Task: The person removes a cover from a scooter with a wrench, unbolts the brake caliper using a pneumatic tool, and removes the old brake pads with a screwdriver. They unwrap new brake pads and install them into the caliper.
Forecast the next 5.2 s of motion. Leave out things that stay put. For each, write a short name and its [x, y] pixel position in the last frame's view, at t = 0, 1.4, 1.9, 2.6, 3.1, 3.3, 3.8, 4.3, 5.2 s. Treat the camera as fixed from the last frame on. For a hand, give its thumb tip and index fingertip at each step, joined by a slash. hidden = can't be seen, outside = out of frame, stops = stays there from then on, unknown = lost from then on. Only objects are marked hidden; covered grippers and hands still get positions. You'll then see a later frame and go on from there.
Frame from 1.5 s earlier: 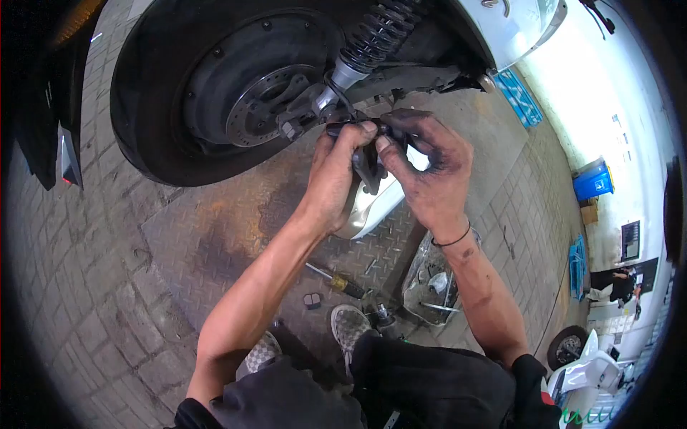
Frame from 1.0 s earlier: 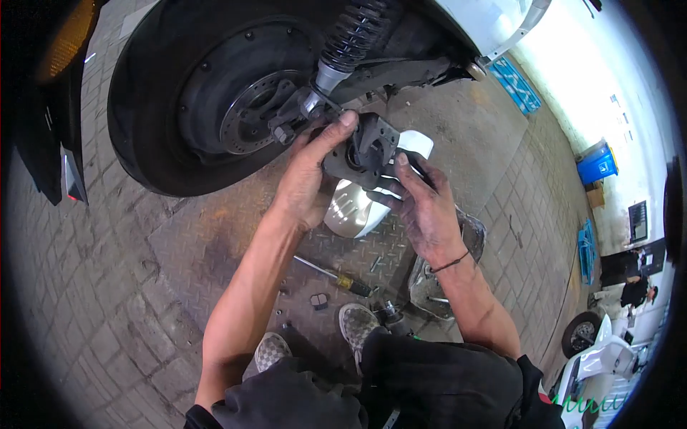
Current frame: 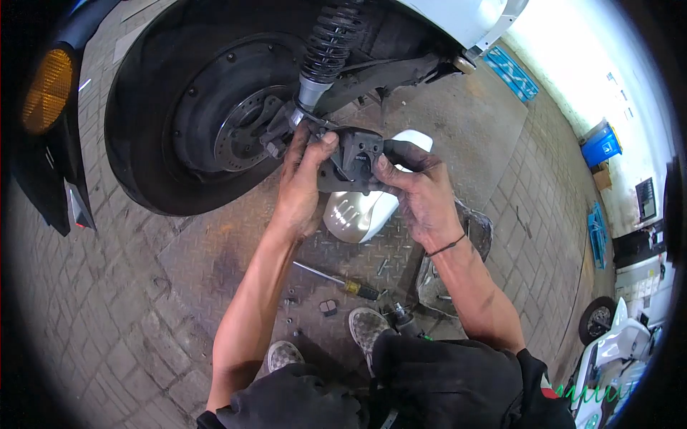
dark grey brake caliper: [352, 160] [324, 168] [359, 109] [384, 103] [382, 113] [383, 117] [380, 119] [382, 124] [334, 137]
black brake pad: [328, 307] [328, 307] [328, 311] [425, 130] [398, 131] [390, 129] [383, 131] [387, 133] hidden
left hand: [334, 135]/[329, 117] [279, 126]/[332, 108] [318, 79]/[348, 83] [363, 72]/[392, 83] [358, 85]/[381, 97] [355, 87]/[381, 98] [349, 92]/[378, 101] [354, 113]/[376, 110] [317, 165]/[311, 129]
right hand: [375, 160]/[375, 152] [371, 218]/[373, 215] [331, 318]/[324, 305] [426, 143]/[438, 122] [398, 148]/[407, 135] [397, 138]/[404, 137] [390, 145]/[406, 134] [389, 146]/[404, 126] [389, 190]/[396, 164]

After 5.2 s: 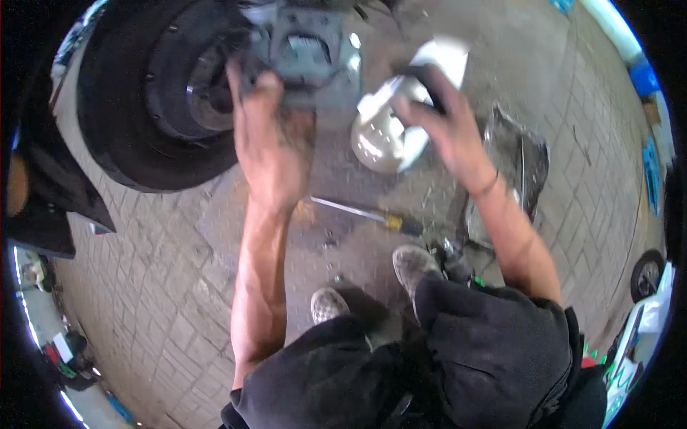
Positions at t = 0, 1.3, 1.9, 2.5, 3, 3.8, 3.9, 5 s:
dark grey brake caliper: [304, 59] [304, 80] [309, 76] [315, 72] [316, 75] [311, 86] [311, 84] [270, 83]
silver caliper pin: [426, 197] [329, 66] [345, 60] [356, 51] [334, 64] [338, 71] [340, 67] [270, 35]
left hand: [293, 97]/[271, 60] [321, 117]/[279, 60] [336, 116]/[282, 59] [340, 109]/[286, 59] [339, 116]/[289, 64] [319, 116]/[284, 59] [317, 116]/[283, 58] [278, 118]/[253, 44]
right hand: [398, 108]/[405, 74] [362, 68]/[362, 55] [367, 56]/[374, 47] [382, 43]/[386, 41] [342, 52]/[370, 69] [360, 83]/[360, 69] [361, 75]/[360, 57] [437, 227]/[430, 221]

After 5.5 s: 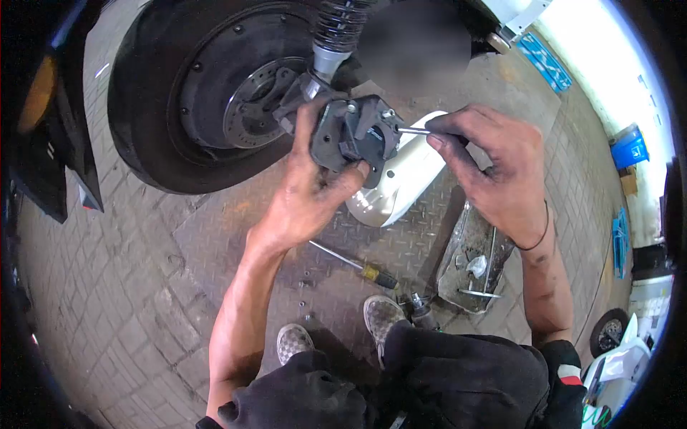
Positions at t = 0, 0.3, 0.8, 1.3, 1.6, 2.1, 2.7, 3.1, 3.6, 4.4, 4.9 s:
dark grey brake caliper: [355, 134] [361, 134] [364, 136] [367, 132] [363, 140] [359, 137] [361, 138] [358, 140] [327, 138] [343, 137] [339, 143]
silver caliper pin: [388, 114] [394, 119] [397, 119] [399, 119] [395, 128] [393, 122] [393, 125] [388, 126] [359, 105] [372, 109] [367, 116]
silver caliper pin: [414, 131] [401, 127] [396, 128] [401, 131] [393, 138] [389, 140] [386, 140] [387, 135] [362, 133] [391, 126] [382, 132]
screwdriver with yellow and black handle: [360, 266] [360, 266] [360, 266] [360, 266] [360, 266] [360, 266] [360, 266] [360, 266] [360, 266] [644, 151] [602, 124]
left hand: [362, 168]/[335, 98] [368, 169]/[341, 102] [369, 171]/[342, 104] [372, 174]/[337, 98] [369, 177]/[338, 106] [364, 175]/[335, 108] [367, 180]/[337, 107] [365, 179]/[332, 110] [323, 169]/[309, 109] [346, 168]/[333, 107] [345, 173]/[338, 124]
right hand: [439, 141]/[444, 132] [419, 133]/[429, 122] [407, 129]/[421, 135] [430, 134]/[431, 127] [409, 137]/[413, 135] [412, 143]/[410, 130] [405, 140]/[416, 143] [401, 144]/[407, 148] [395, 240]/[400, 226] [592, 152]/[627, 125] [553, 132]/[585, 94]

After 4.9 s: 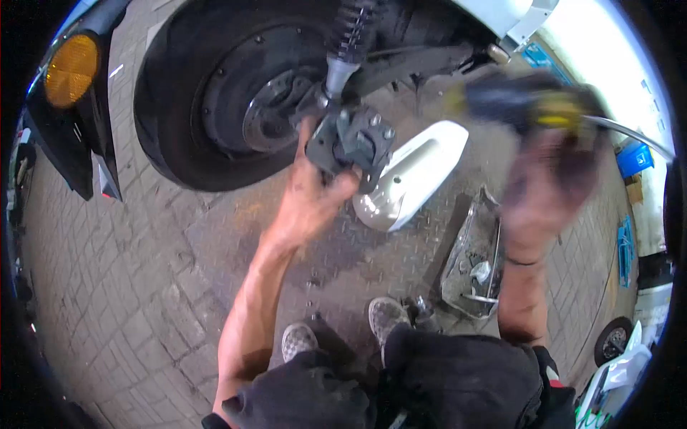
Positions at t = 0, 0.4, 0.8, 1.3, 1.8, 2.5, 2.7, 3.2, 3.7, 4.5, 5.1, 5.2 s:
dark grey brake caliper: [350, 145] [354, 140] [353, 151] [339, 145] [337, 133] [339, 145] [343, 147] [341, 145] [356, 143] [376, 140] [322, 154] [322, 155]
silver caliper pin: [375, 121] hidden hidden hidden [335, 101] [372, 130] [379, 132] [375, 131] [387, 132] [403, 131] [354, 153] [354, 153]
silver caliper pin: [388, 134] hidden hidden hidden [358, 110] [379, 147] [384, 149] [380, 148] [389, 143] [404, 139] [356, 168] [356, 168]
screwdriver with yellow and black handle: [574, 116] [499, 100] [496, 134] [436, 252] [416, 246] stops
metal hex key: hidden hidden hidden hidden hidden [415, 247] [427, 167] [402, 134] [408, 131] [422, 122] [399, 176] [391, 182]
left hand: [355, 172]/[349, 128] [361, 174]/[361, 124] [361, 167]/[351, 120] [333, 161]/[344, 142] [276, 131]/[326, 106] [264, 110]/[337, 103] [299, 98]/[350, 105] [316, 97]/[349, 106] [329, 98]/[347, 103] [350, 105]/[355, 109] [305, 106]/[330, 117] [308, 108]/[331, 119]
right hand: [536, 130]/[565, 93] [479, 126]/[508, 84] [463, 154]/[497, 120] [425, 267]/[435, 252] [413, 308]/[410, 300] [402, 252]/[407, 244] [424, 171]/[428, 162] [394, 141]/[398, 129] [398, 137]/[407, 138] [416, 129]/[425, 133] [438, 210]/[434, 206] [419, 221]/[424, 216]

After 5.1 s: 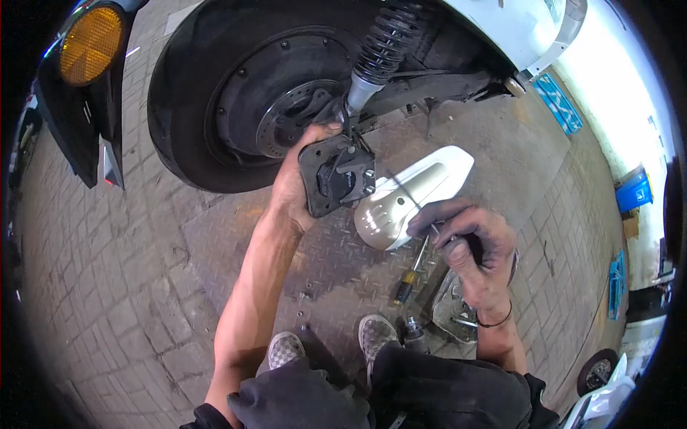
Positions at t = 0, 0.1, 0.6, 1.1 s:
metal hex key: [416, 206] [408, 211] [403, 206] [396, 195]
right hand: [451, 244]/[445, 238] [432, 252]/[434, 246] [429, 244]/[441, 233] [430, 254]/[427, 240]

